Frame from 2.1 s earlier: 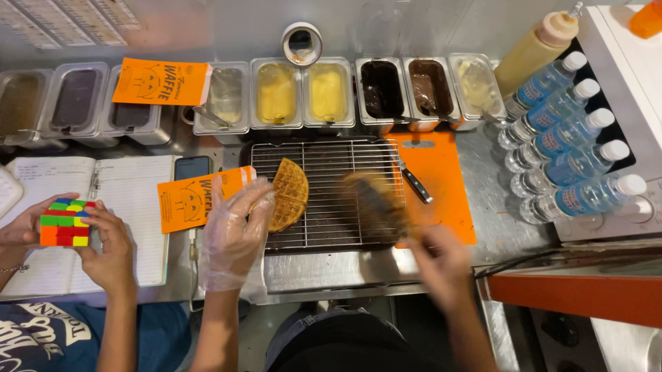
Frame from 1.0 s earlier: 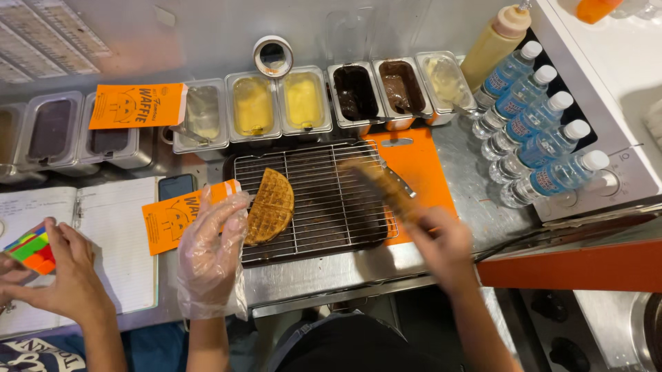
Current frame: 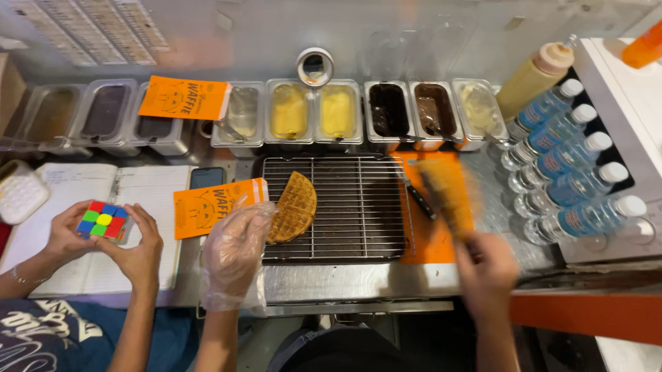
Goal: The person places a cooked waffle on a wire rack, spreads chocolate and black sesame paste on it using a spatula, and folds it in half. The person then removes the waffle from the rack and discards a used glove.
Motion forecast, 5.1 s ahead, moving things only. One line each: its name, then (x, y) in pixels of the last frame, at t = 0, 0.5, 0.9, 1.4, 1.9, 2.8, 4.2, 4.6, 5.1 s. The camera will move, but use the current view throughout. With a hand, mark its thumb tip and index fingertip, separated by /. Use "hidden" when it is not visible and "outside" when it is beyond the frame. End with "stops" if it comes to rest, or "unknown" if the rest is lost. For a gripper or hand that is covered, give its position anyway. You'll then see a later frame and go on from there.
round waffle: (447, 196) (501, 187) (498, 197) (442, 214) (360, 235) (475, 190) (484, 193) (444, 196) (349, 214)
folded half-moon waffle: (293, 208) (293, 208) (293, 208) (293, 208) (293, 208) (293, 208) (295, 179) stops
metal tongs: (455, 222) (481, 217) (502, 218) (463, 235) (397, 246) (477, 213) (491, 220) (467, 222) (394, 238)
left hand: (95, 244)/(124, 209) (193, 227)/(194, 204) (257, 220)/(264, 210) (268, 218)/(275, 210) (338, 206)/(336, 191) (269, 200)/(271, 193) (289, 186)/(279, 181) (273, 182)/(271, 173) (331, 188)/(334, 180)
right hand: (453, 247)/(458, 242) (482, 238)/(488, 234) (498, 242)/(504, 241) (473, 251)/(478, 243) (406, 263)/(411, 265) (474, 231)/(482, 229) (482, 239)/(490, 233) (460, 235)/(468, 231) (402, 257)/(402, 245)

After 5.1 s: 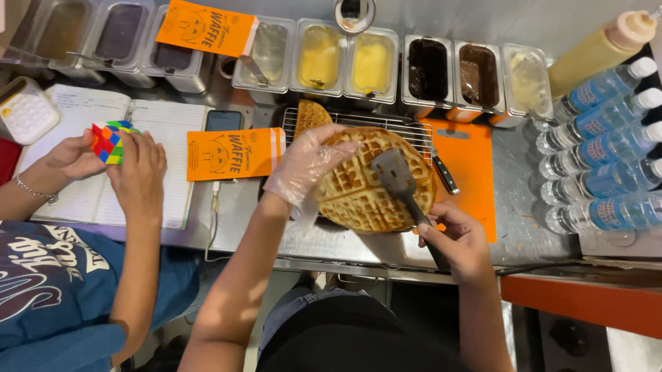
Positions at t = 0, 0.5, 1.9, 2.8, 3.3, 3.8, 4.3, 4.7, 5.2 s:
round waffle: (372, 180) (410, 184) (366, 178) (365, 177) (374, 182) (370, 178) stops
metal tongs: (416, 210) (447, 204) (434, 236) (442, 231) (430, 244) (415, 237) (441, 226) (446, 226) (443, 222)
left hand: (359, 149)/(361, 140) (358, 158)/(357, 136) (389, 186)/(384, 151) (390, 190)/(387, 155) (412, 190)/(400, 153) (400, 190)/(403, 157) (396, 193)/(400, 160) (396, 194)/(403, 161) (403, 184)/(402, 152)
right hand: (422, 231)/(424, 219) (448, 213)/(456, 208) (448, 250)/(447, 239) (459, 253)/(460, 238) (447, 261)/(445, 246) (433, 255)/(431, 241) (449, 243)/(447, 231) (458, 244)/(457, 231) (454, 237)/(453, 227)

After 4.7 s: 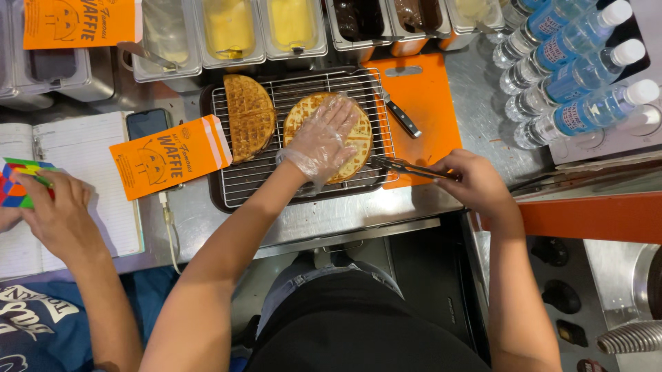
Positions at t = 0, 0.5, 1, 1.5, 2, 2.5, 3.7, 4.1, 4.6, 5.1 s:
round waffle: (328, 137) (322, 137) (319, 147) (319, 149) (318, 148) (320, 145) (335, 140) (350, 124) (330, 162) (455, 102)
metal tongs: (416, 170) (411, 168) (438, 151) (392, 180) (375, 170) (379, 128) (372, 169) (392, 163) (396, 182) (460, 127)
left hand: (357, 148)/(357, 110) (362, 137)/(355, 100) (349, 158)/(359, 120) (335, 144)/(330, 110) (335, 144)/(331, 110) (321, 130)/(317, 100) (307, 155)/(288, 155) (318, 144)/(310, 125) (333, 166)/(335, 157) (271, 136)/(271, 113)
right hand: (431, 186)/(428, 174) (424, 182)/(423, 171) (441, 172)/(443, 160) (388, 199)/(398, 193) (378, 186)/(385, 179) (383, 147)/(387, 135) (376, 175)/(373, 172) (396, 191)/(400, 178) (405, 195)/(401, 167) (463, 161)/(468, 143)

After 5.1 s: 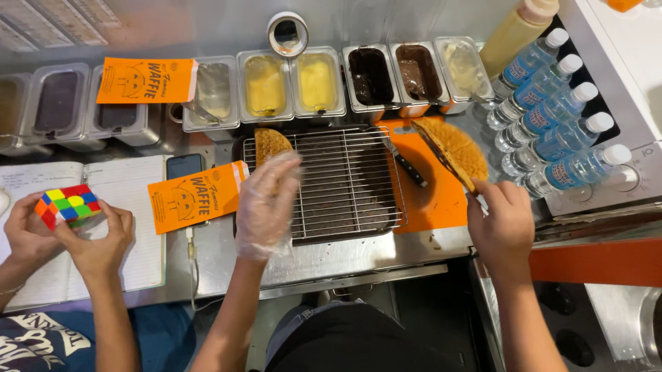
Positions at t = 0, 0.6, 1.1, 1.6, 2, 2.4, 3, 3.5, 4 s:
round waffle: (453, 154) (342, 200) (333, 224) (334, 235) (335, 223) (352, 180) (360, 75) (378, 80) (351, 130)
metal tongs: (458, 174) (411, 204) (436, 180) stops
chocolate spreading spatula: (427, 100) (427, 100) (427, 100) (423, 101) (421, 101) (438, 73) (443, 93) (443, 69) (409, 129)
left hand: (303, 176)/(303, 159) (304, 187)/(332, 179) (299, 226)/(330, 204) (306, 221)/(330, 216) (303, 210)/(329, 207) (315, 163)/(348, 162) (326, 54)/(357, 45) (341, 56)/(374, 51) (331, 124)/(323, 90)
right hand: (464, 203)/(467, 188) (410, 220)/(417, 204) (430, 176)/(452, 150) (397, 112)/(399, 101) (433, 118)/(433, 112) (451, 79)/(454, 84) (460, 105)/(460, 105) (463, 89)/(459, 87) (441, 170)/(433, 149)

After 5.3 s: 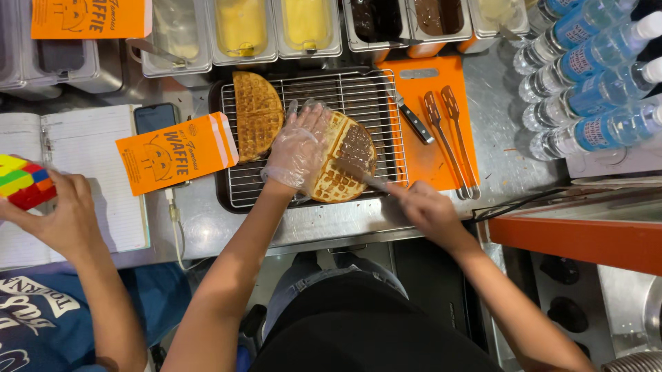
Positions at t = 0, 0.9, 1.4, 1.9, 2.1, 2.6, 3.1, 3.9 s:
round waffle: (331, 157) (334, 156) (333, 155) (334, 156) (335, 155) (335, 156) (336, 157) (340, 142)
chocolate spreading spatula: (378, 183) (408, 174) (388, 139) (378, 166) (353, 209) (404, 217) (385, 219) (418, 197)
left hand: (325, 142)/(327, 110) (326, 142)/(329, 108) (324, 144)/(329, 110) (319, 141)/(328, 110) (315, 141)/(328, 109) (314, 143)/(327, 109) (318, 142)/(330, 107) (327, 190)/(320, 128)
right hand: (404, 191)/(391, 173) (428, 211)/(418, 185) (408, 171)/(395, 146) (399, 200)/(386, 183) (384, 232)/(365, 209) (429, 237)/(416, 231) (409, 235)/(399, 230) (448, 211)/(437, 208)

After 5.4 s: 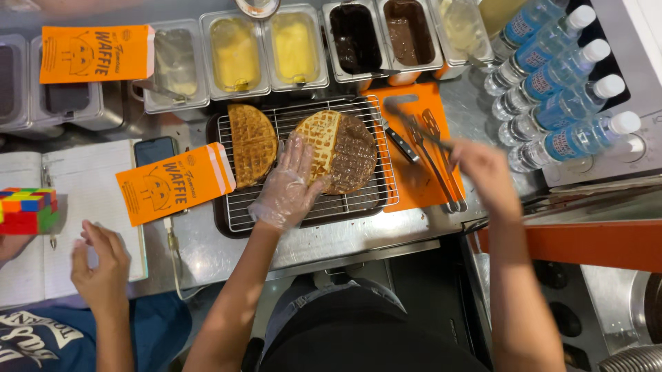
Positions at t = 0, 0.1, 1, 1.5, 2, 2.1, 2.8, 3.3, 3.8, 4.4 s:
chocolate spreading spatula: (424, 131) (407, 182) (375, 171) (368, 188) (363, 201) (362, 213) (390, 200) (392, 173) (443, 76) (439, 65)
left hand: (327, 181)/(308, 141) (324, 177)/(307, 142) (317, 168)/(310, 138) (315, 168)/(310, 138) (315, 169)/(309, 138) (315, 169)/(310, 139) (317, 168)/(310, 137) (315, 167)/(309, 137) (316, 167)/(310, 136) (317, 164)/(298, 120)
right hand: (454, 153)/(443, 149) (430, 192)/(422, 184) (399, 206)/(386, 185) (399, 204)/(380, 186) (388, 222)/(374, 202) (389, 231)/(374, 212) (412, 227)/(397, 202) (421, 201)/(408, 177) (460, 99)/(458, 84) (432, 171)/(451, 147)

